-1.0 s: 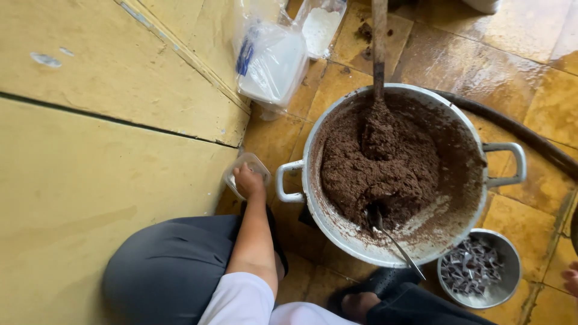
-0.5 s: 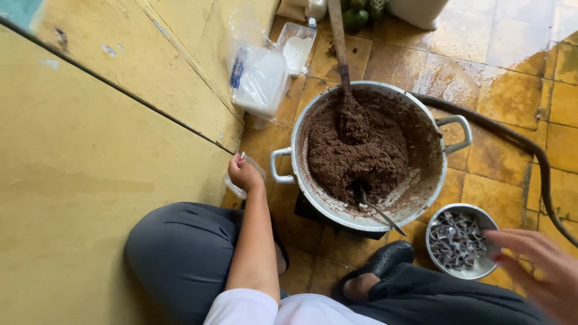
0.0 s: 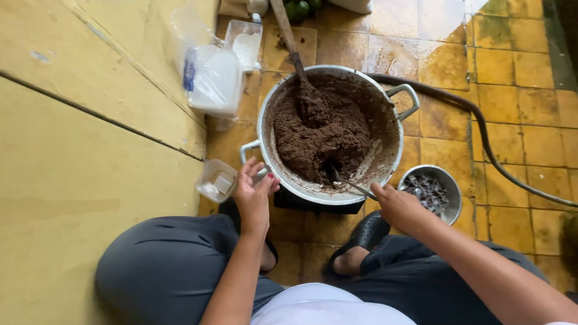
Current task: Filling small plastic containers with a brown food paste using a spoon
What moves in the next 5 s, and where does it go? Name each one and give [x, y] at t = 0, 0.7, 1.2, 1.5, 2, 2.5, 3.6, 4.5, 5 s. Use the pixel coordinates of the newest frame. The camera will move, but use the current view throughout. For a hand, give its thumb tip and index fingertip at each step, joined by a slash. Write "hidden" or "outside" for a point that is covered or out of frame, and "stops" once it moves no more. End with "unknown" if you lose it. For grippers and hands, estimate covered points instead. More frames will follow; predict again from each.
metal spoon: [353, 185] [335, 176] [332, 168] [330, 171] [335, 168] [336, 169] [352, 170] [338, 168] [325, 175]
small clear plastic pouch: [262, 177] [297, 171] [291, 170] [292, 169] [294, 169] [294, 169] [297, 168] [296, 166] [302, 165]
left hand: [268, 173]/[253, 159] [287, 175]/[290, 167] [281, 174]/[285, 165] [282, 173]/[286, 165] [283, 174]/[288, 166] [283, 174]/[289, 166] [282, 174]/[289, 164] [292, 175]/[291, 158] [299, 179]/[291, 158]
right hand: [382, 215]/[377, 194] [350, 185]/[344, 182] [342, 186]/[337, 181] [337, 190]/[332, 184] [346, 182]/[339, 177] [348, 177]/[340, 175] [367, 171]/[362, 169] [356, 189]/[348, 180] [347, 189]/[336, 183]

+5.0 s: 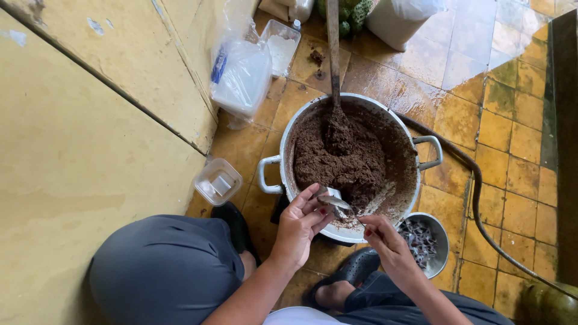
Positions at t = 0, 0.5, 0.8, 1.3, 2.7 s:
metal spoon: [350, 213] [350, 217] [350, 218] [351, 219] [364, 198]
small clear plastic pouch: [330, 197] [328, 195] [328, 196] [325, 197] [306, 181]
left hand: [324, 211]/[318, 186] [321, 214]/[316, 186] [321, 213]/[314, 186] [320, 212]/[313, 187] [300, 193]/[293, 174]
right hand: [369, 232]/[358, 222] [364, 237]/[356, 225] [364, 238]/[356, 225] [364, 239]/[356, 225] [383, 217]/[375, 206]

